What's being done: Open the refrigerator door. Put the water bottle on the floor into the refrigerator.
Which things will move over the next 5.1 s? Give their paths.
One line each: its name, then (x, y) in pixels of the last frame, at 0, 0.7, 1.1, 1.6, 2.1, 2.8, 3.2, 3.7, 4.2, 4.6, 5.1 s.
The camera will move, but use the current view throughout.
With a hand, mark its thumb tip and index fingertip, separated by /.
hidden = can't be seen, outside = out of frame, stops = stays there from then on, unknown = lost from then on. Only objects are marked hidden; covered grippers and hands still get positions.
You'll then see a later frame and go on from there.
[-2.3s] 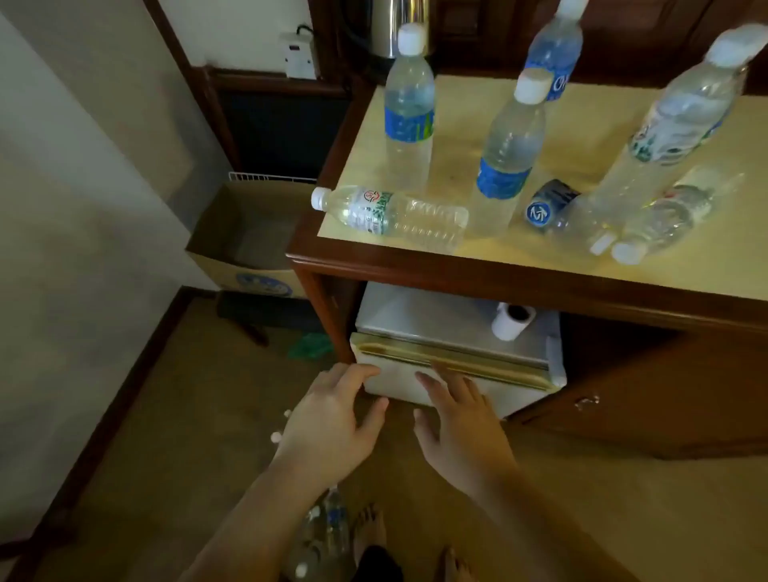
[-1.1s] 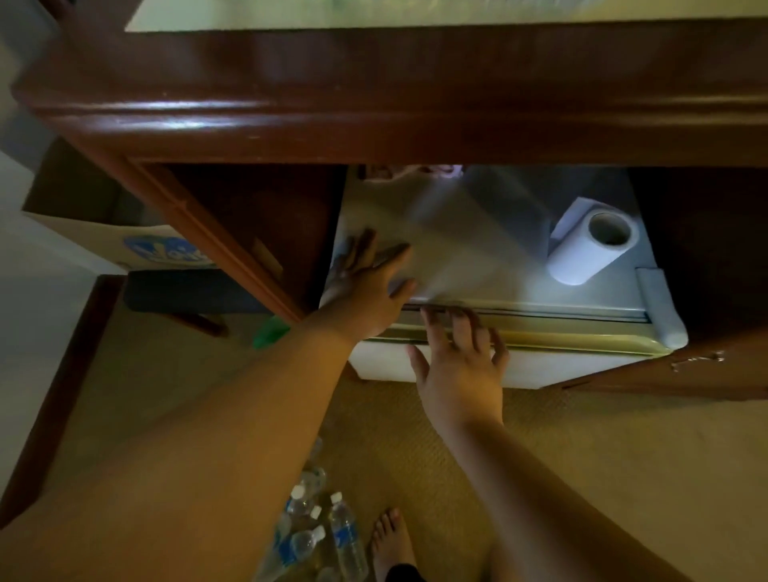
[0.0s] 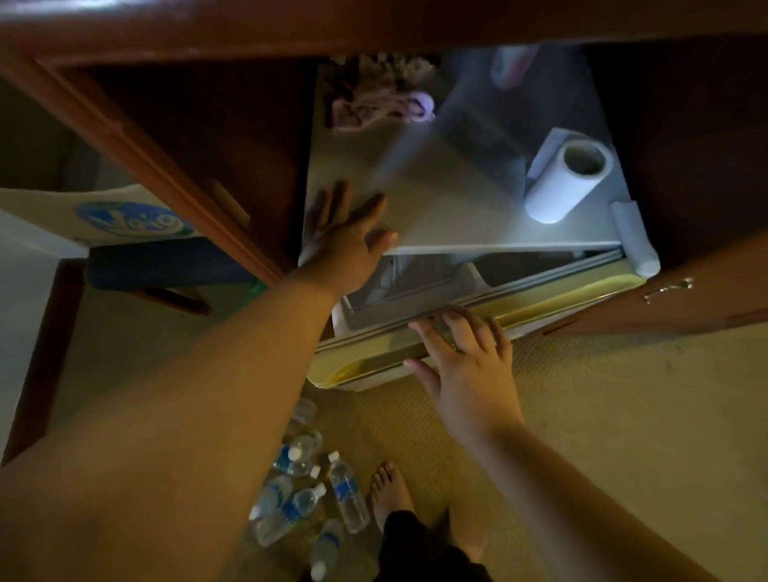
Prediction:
white mini fridge door with gold trim: (480, 326) (511, 411) (560, 441) (645, 446) (697, 422) (696, 420) (608, 302) stops
left hand: (387, 234)/(378, 194) (385, 237)/(378, 204) (383, 237)/(376, 205) (382, 237)/(377, 204) (385, 238)/(379, 206) (380, 240)/(377, 206) (384, 351)/(364, 294) (271, 518)/(230, 482) outside outside (324, 555)/(314, 549)
right hand: (413, 359)/(423, 320) (480, 447)/(490, 423) (572, 470)/(641, 434) (650, 446)/(738, 424) (693, 413)/outside (666, 399)/outside (472, 397)/(532, 328) (319, 466)/(317, 396) (298, 558)/(278, 507) (335, 544)/(311, 515) (318, 480)/(318, 457)

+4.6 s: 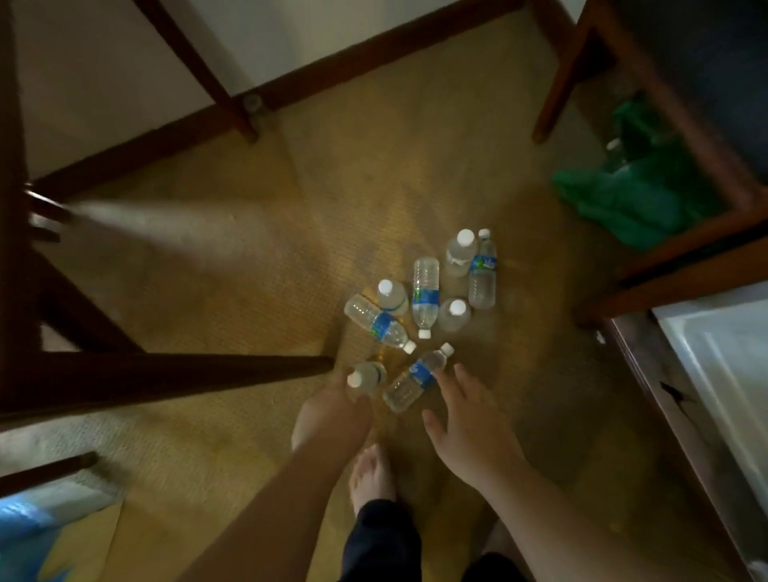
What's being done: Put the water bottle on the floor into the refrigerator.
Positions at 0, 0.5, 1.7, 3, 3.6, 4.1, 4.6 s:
clear water bottle with blue label: (416, 378) (414, 379) (607, 438) outside outside outside outside
clear water bottle with blue label: (366, 378) (373, 374) (537, 402) (766, 432) outside outside outside
left hand: (366, 392)/(355, 365) (372, 380)/(371, 365) (560, 403)/(553, 394) outside outside outside outside
right hand: (423, 405)/(435, 359) (430, 343)/(447, 333) (633, 452)/(645, 439) outside outside outside outside

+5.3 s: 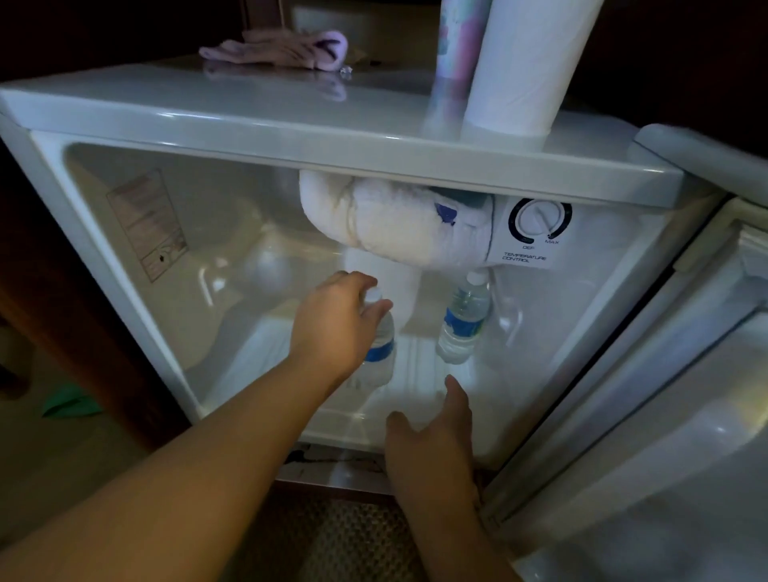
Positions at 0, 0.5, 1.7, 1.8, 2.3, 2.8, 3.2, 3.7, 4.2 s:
clear water bottle with blue label: (376, 344) (420, 321) (416, 312) stops
clear water bottle with blue label: outside outside outside outside outside outside outside (254, 435) (356, 329)
clear water bottle with blue label: outside outside outside outside outside outside outside outside (133, 432)
left hand: (385, 295)/(372, 276) (430, 269)/(415, 270) (381, 338)/(347, 297) (328, 370)/(307, 329) outside outside outside outside (91, 406)/(90, 366)
right hand: (395, 410)/(447, 369) (386, 420)/(428, 363) (362, 421)/(398, 345) (322, 428)/(356, 347) outside outside outside (221, 393)/(235, 355) (360, 286)/(370, 271)

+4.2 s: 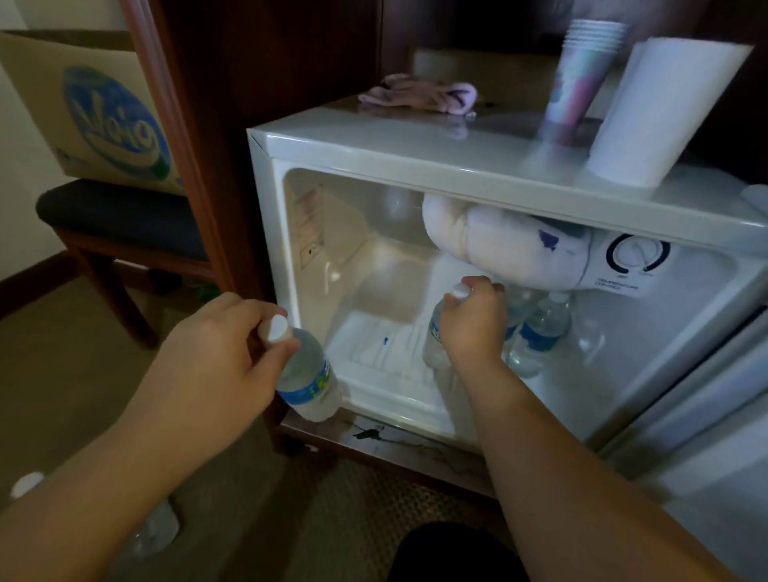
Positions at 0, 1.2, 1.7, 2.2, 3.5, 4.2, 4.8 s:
clear water bottle with blue label: (444, 330) (456, 311) (455, 309) (469, 309) (471, 316) stops
clear water bottle with blue label: (304, 373) (286, 415) (295, 408) (309, 409) (424, 317) (445, 309) (422, 298)
left hand: (291, 347)/(289, 321) (275, 386)/(280, 368) (288, 384)/(292, 359) (299, 383)/(302, 353) (427, 282)/(420, 269) (458, 273)/(444, 264) (407, 324)/(389, 279)
right hand: (457, 293)/(466, 281) (441, 325)/(465, 326) (447, 327)/(468, 326) (452, 323)/(492, 329) (430, 374)/(459, 341) (440, 375)/(465, 344) (396, 388)/(424, 338)

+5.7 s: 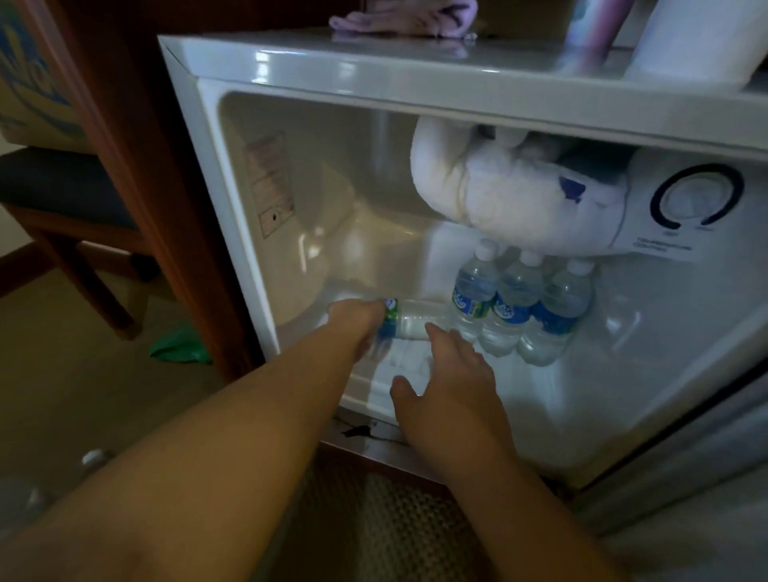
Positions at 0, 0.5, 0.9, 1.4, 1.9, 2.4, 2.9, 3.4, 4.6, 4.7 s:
clear water bottle with blue label: (402, 319) (400, 317) (405, 304) (413, 286) (440, 283) (443, 282) (435, 281) (440, 285) (431, 285) (432, 275)
left hand: (388, 297)/(360, 313) (370, 303)/(363, 309) unknown
right hand: (397, 371)/(430, 314) (419, 372)/(447, 312) (412, 400)/(438, 355) (405, 387)/(442, 358) stops

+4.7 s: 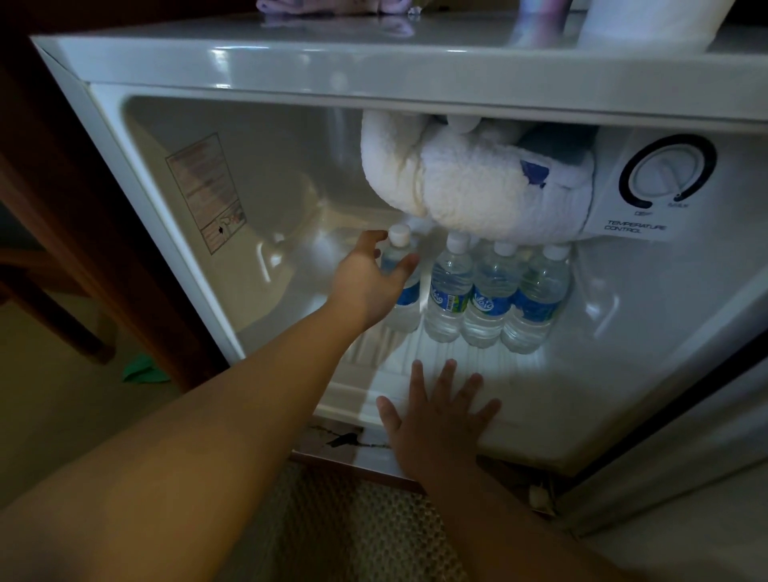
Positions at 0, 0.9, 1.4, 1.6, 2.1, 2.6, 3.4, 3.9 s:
clear water bottle with blue label: hidden outside outside outside outside outside (303, 326) (335, 276)
clear water bottle with blue label: hidden outside outside outside outside outside (123, 399) (149, 428)
left hand: (415, 254)/(385, 233) (38, 492)/(20, 516) outside outside outside outside (154, 331)/(166, 305) (178, 369)/(196, 331)
right hand: (386, 395)/(424, 357) (178, 511)/(191, 467) outside outside outside outside (308, 262)/(332, 270) (347, 239)/(343, 227)

